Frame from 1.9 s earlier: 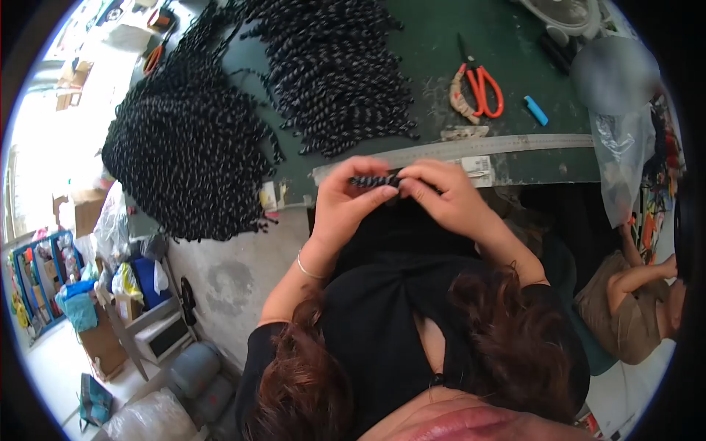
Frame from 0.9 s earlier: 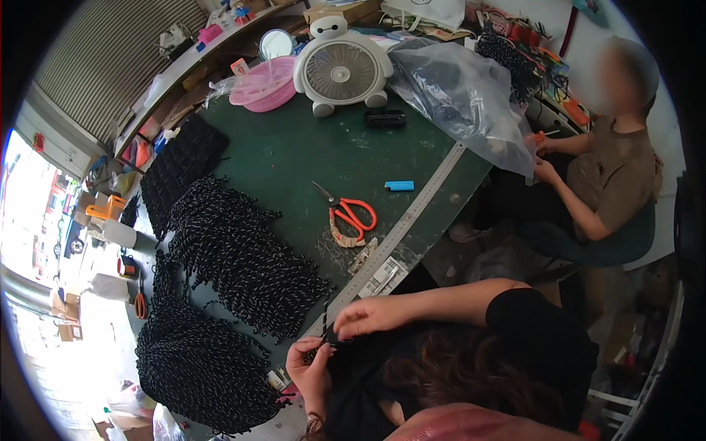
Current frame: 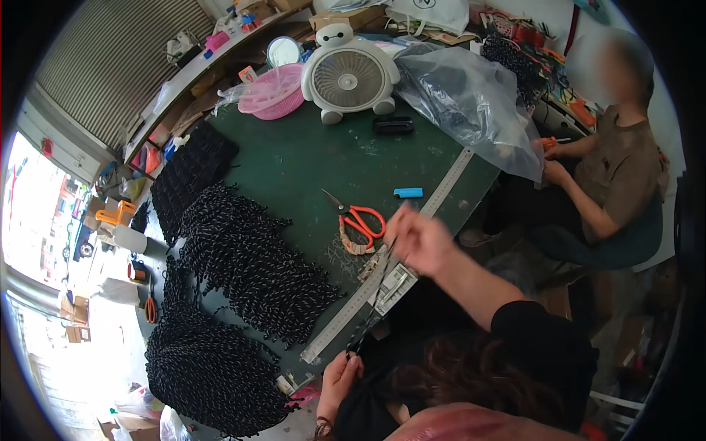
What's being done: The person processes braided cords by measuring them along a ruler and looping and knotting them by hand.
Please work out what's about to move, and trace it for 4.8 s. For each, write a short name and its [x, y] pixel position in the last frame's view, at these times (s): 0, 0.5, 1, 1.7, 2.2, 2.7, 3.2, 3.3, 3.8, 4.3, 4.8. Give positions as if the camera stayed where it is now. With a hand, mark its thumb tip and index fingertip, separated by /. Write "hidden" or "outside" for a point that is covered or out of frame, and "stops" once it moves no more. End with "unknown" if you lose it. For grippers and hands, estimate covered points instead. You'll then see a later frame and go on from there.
black braided cord with white flecks: [373, 309] [459, 277] [464, 285] [351, 355] [379, 336] [399, 353] [367, 372] [365, 368] [324, 367] [312, 362] [311, 361]
left hand: [355, 358]/[360, 365] [371, 354]/[375, 363] [387, 337]/[385, 336] [303, 367]/[302, 366] [253, 407]/[250, 402] [351, 374]/[348, 373] [362, 375]/[357, 374] [360, 368]/[356, 367] [324, 373]/[316, 373] [313, 369]/[299, 371] [311, 366]/[304, 364]
right hand: [401, 210]/[406, 225] [551, 152]/[549, 157] [550, 199]/[541, 196] [392, 338]/[382, 338] [462, 272]/[456, 268] [440, 319]/[435, 316] [377, 372]/[369, 370] [376, 367]/[370, 365] [332, 363]/[328, 362] [319, 357]/[314, 356] [320, 357]/[315, 355]

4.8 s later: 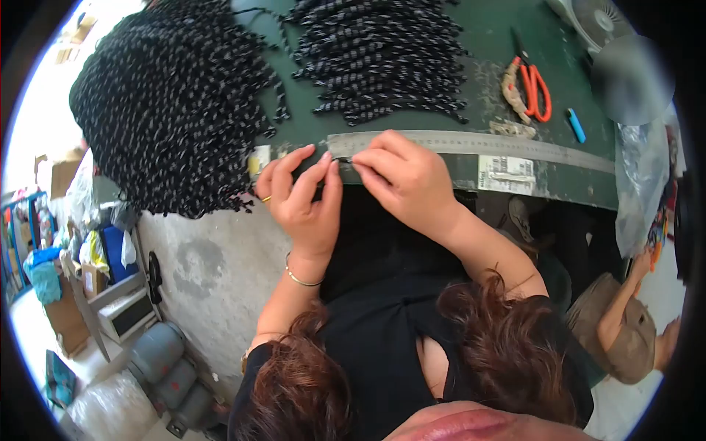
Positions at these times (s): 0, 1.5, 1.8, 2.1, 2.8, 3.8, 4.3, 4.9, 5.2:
black braided cord with white flecks: [345, 161] [437, 180] [383, 195] [341, 162] [354, 157] [369, 169] [402, 221] [394, 180] [401, 173]
left hand: [333, 167]/[328, 158] [414, 185]/[421, 168] [369, 202]/[367, 197] [325, 170]/[318, 171] unknown
right hand: [365, 166]/[363, 158] [445, 184]/[446, 175] [402, 198]/[399, 188] [366, 171]/[367, 164] [389, 165]/[391, 160] [403, 182]/[407, 175] [407, 235]/[398, 238] [410, 207]/[403, 204] [422, 191]/[415, 188]

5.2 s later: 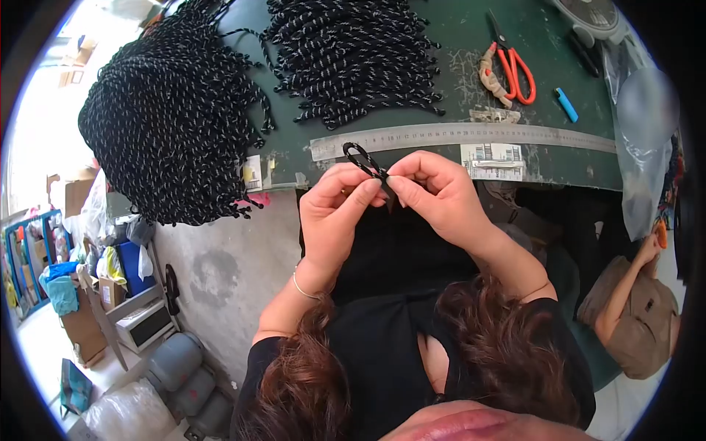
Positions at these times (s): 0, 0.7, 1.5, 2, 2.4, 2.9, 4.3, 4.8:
black braided cord with white flecks: [373, 169] [401, 199] [397, 219] [399, 217] [398, 204] [396, 189] [388, 190] [385, 181]
left hand: [368, 182]/[369, 174] [389, 215]/[385, 216] [386, 208]/[398, 200] [393, 209]/[402, 209] [388, 204]/[392, 213] [397, 205]/[408, 203] [378, 188]/[379, 168] [372, 185]/[367, 178]
right hand: [394, 184]/[389, 182] [421, 181]/[403, 167] [411, 211]/[402, 204] [415, 221]/[414, 215] [416, 209]/[413, 202] [404, 181]/[397, 176] [408, 200]/[398, 194] [407, 203]/[402, 193]

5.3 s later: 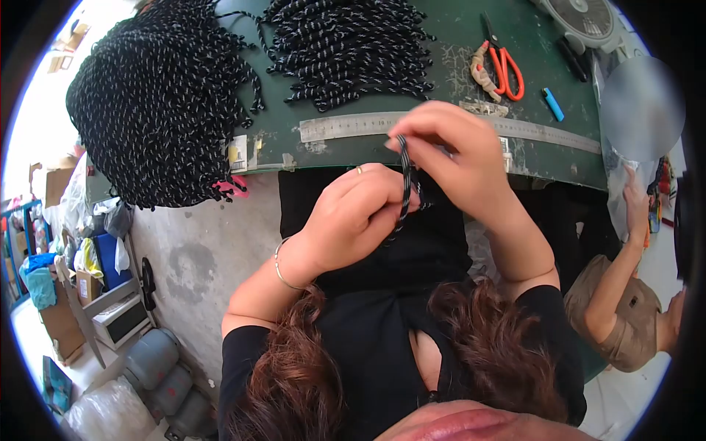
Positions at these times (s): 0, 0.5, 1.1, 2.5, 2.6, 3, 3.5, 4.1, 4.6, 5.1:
black braided cord with white flecks: [406, 187] [393, 169] [436, 192] [403, 166] [408, 166] [429, 186] [409, 159] [402, 158] [444, 200] [406, 157]
left hand: [390, 195]/[403, 189] [377, 171]/[377, 163] [403, 196]/[408, 189] [387, 169]/[380, 160] [389, 170]/[383, 161] [402, 191]/[405, 188] [387, 170]/[380, 158] [377, 170]/[379, 165] [406, 198]/[412, 188] [389, 168]/[385, 157]
right hand: [403, 158]/[397, 151] [395, 192]/[396, 187] [401, 151]/[400, 141] [403, 192]/[398, 186] [405, 199]/[396, 194] [390, 161]/[383, 152] [405, 198]/[398, 194] [383, 193]/[385, 181] [420, 166]/[418, 163] [401, 187]/[404, 179]

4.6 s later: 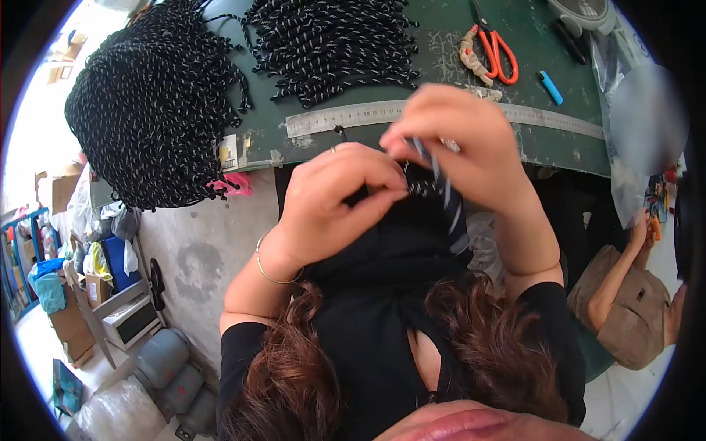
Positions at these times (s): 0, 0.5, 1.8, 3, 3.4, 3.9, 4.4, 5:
black braided cord with white flecks: [425, 187] [386, 146] [411, 139] [374, 180] [378, 195] [384, 180] [369, 180] [412, 164]
left hand: [387, 188]/[390, 177] [367, 157]/[361, 146] [386, 161]/[377, 146] [385, 187]/[380, 172] [392, 208]/[382, 188] [390, 188]/[382, 174] [384, 177]/[374, 169] [413, 214]/[420, 161]
right hand: [396, 153]/[393, 150] [385, 177]/[387, 169] [398, 155]/[398, 149] [405, 195]/[406, 186] [406, 213]/[407, 204] [410, 196]/[414, 182] [405, 179]/[400, 168] [422, 107]/[413, 105]

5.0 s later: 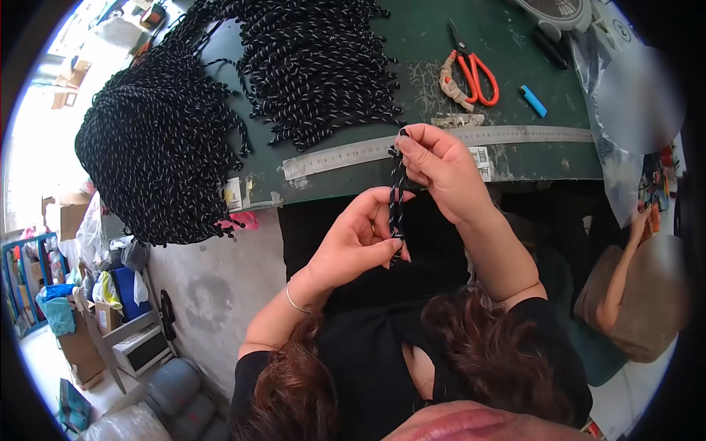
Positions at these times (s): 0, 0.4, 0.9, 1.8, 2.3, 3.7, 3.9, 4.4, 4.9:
black braided cord with white flecks: [397, 198] [354, 189] [355, 211] [366, 235] [375, 232] [347, 180] [363, 181] [356, 189] [349, 192]
left hand: [401, 245]/[406, 195] [369, 210]/[355, 171] [258, 199]/[284, 194] [372, 197]/[390, 232] [383, 190]/[402, 223] [316, 169]/[321, 166] [312, 167]/[318, 166] [311, 172]/[317, 166] [305, 177]/[313, 172]
right hand: [401, 145]/[394, 143] [391, 201]/[386, 184] [411, 205]/[401, 189] [401, 207]/[392, 199] [416, 199]/[398, 195] [409, 201]/[397, 190] [419, 186]/[398, 179] [420, 211]/[397, 197] [412, 200]/[398, 187]

